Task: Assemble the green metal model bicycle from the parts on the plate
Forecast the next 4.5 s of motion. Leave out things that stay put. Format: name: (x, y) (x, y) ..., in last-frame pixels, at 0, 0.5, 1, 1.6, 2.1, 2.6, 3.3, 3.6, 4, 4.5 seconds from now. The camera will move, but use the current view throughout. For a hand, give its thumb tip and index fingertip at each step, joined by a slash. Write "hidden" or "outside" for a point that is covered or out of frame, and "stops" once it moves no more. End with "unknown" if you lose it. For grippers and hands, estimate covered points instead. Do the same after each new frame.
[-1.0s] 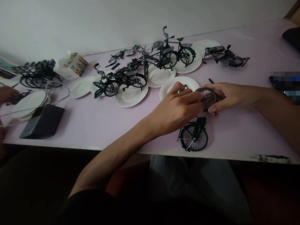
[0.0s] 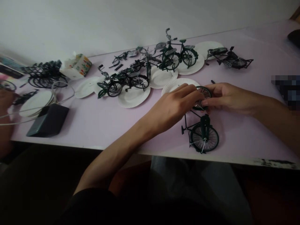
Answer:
green metal model bicycle: (201, 117) (201, 103) (202, 125) (203, 125) (202, 126) (202, 121) (205, 114) (205, 111) (205, 109) (199, 109)
left hand: (196, 102)/(201, 102) (175, 77)/(179, 80) (190, 105)/(195, 105) (198, 103)/(198, 103) (200, 102)/(200, 103) (184, 85)/(188, 86) (174, 86)/(178, 90) (174, 99)/(192, 89) (186, 98)/(201, 94) (189, 94)/(191, 87)
right hand: (199, 104)/(197, 103) (205, 86)/(204, 87) (198, 106)/(195, 108) (196, 106)/(196, 109) (196, 106)/(193, 107) (197, 104)/(193, 102) (204, 96)/(204, 96) (208, 90)/(201, 86) (210, 87)/(200, 86) (207, 88)/(197, 91)

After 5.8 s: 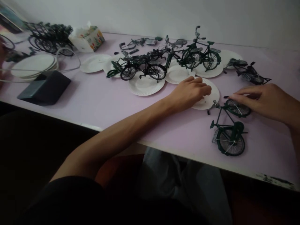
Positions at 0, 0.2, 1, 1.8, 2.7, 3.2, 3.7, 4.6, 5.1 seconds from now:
green metal model bicycle: (228, 124) (228, 124) (228, 124) (228, 124) (228, 124) (228, 124) (228, 124) (230, 114) (228, 117)
left hand: (202, 94)/(206, 96) (201, 87)/(203, 91) (194, 81)/(199, 83) (225, 92)/(223, 85) (222, 88)/(219, 85) (220, 88)/(217, 85) (208, 112)/(219, 106) (217, 106)/(215, 101) (222, 108)/(214, 98)
right hand: (230, 99)/(229, 100) (234, 97)/(234, 98) (241, 91)/(240, 91) (224, 97)/(223, 95) (227, 92)/(225, 94) unknown

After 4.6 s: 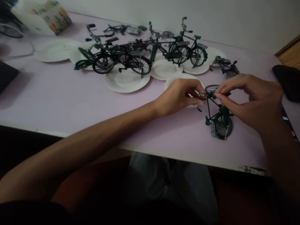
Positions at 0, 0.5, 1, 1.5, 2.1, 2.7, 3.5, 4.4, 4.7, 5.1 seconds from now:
green metal model bicycle: (217, 111) (214, 115) (215, 114) (216, 117) (218, 118) (214, 116) (217, 108) (221, 113) (225, 117) (223, 114)
thin black screwdriver: hidden hidden hidden hidden hidden (221, 94) (244, 79) (234, 79) (239, 80) (238, 78)
left hand: (204, 103)/(203, 98) (209, 105)/(202, 95) (213, 104)/(202, 95) (217, 110)/(207, 100) (209, 111)/(206, 104) (203, 112)/(198, 105) (213, 99)/(201, 95) (223, 97)/(207, 97) (224, 101)/(209, 99) (223, 96)/(207, 96)
right hand: (218, 95)/(220, 96) (213, 100)/(224, 105) (213, 100)/(222, 107) (213, 102)/(221, 105) (210, 104)/(216, 105) (225, 98)/(218, 93) (244, 77)/(245, 57) (235, 82)/(239, 57) (226, 82)/(240, 66) (245, 73)/(246, 55)

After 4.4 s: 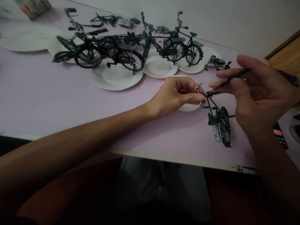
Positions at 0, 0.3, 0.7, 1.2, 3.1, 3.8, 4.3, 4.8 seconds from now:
green metal model bicycle: (217, 114) (221, 118) (219, 115) (220, 116) (211, 73) (216, 65) (217, 64) (219, 67)
thin black screwdriver: (231, 79) (235, 80) (234, 78) (239, 79) hidden hidden hidden hidden
left hand: (219, 98)/(202, 97) (221, 101)/(204, 99) (220, 96)/(203, 96) (224, 97)/(204, 96) (205, 60)/(184, 64) (186, 87)/(186, 86) (182, 86)/(188, 84) (186, 85)/(189, 85)
right hand: (232, 82)/(238, 55) (222, 82)/(237, 65) (242, 73)/(245, 53) (248, 72)/(251, 49) (242, 80)/(231, 69) (221, 81)/(224, 73) (222, 75)/(222, 76) unknown

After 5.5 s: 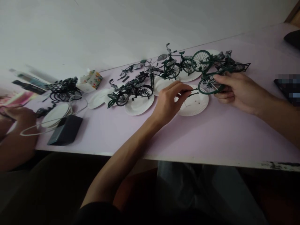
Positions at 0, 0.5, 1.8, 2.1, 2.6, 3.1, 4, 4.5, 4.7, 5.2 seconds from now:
green metal model bicycle: (212, 71) (209, 69) (201, 77) (202, 76) (200, 77) (201, 76) (201, 76) (204, 73) (208, 74) (198, 82)
small dark U-shaped kickstand: (193, 92) (191, 96) (195, 97) (195, 96) (195, 97) (196, 96) (198, 102) (203, 95) (202, 96) (195, 104)
left hand: (188, 92)/(193, 93) (187, 95)/(189, 98) (193, 95)/(194, 99) (192, 96)/(194, 98) (193, 96)/(193, 100) (181, 84)/(182, 89) (176, 80)/(177, 87) (190, 100)/(194, 98) (196, 97)/(196, 100) (174, 85)/(175, 89)
right hand: (209, 79)/(229, 83) (208, 79)/(225, 84) (201, 88)/(214, 92) (200, 88)/(214, 92) (200, 88)/(214, 92) (203, 85)/(222, 90) (204, 88)/(211, 88) (206, 78)/(215, 81) (205, 81)/(215, 82) (201, 89)/(216, 93)

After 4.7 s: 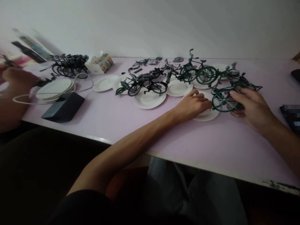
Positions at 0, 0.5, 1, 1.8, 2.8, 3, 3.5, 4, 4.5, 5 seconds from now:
green metal model bicycle: (226, 88) (216, 92) (196, 118) (199, 119) stops
thin black screwdriver: hidden hidden hidden (230, 116) (228, 101) (227, 103) (235, 103) (239, 104) (229, 115) (221, 126)
small dark U-shaped kickstand: (217, 106) (211, 112) (197, 142) (196, 138) (196, 138) (196, 138) (196, 138) (196, 138) (196, 138) hidden
left hand: (208, 106)/(207, 109) (192, 90)/(191, 94) (192, 73)/(191, 82) (204, 92)/(204, 92) (222, 104)/(221, 101) (222, 105)/(221, 105) (219, 103)/(218, 104) (220, 101)/(219, 100) (208, 108)/(212, 105) (199, 143)/(196, 135)
right hand: (224, 93)/(231, 96) (221, 100)/(232, 106) (206, 137)/(200, 125) (213, 115)/(216, 117) (215, 105)/(217, 103) (216, 104)/(222, 105) (220, 103)/(233, 107) (217, 102)/(239, 106) (212, 113)/(231, 118) (208, 125)/(207, 128)

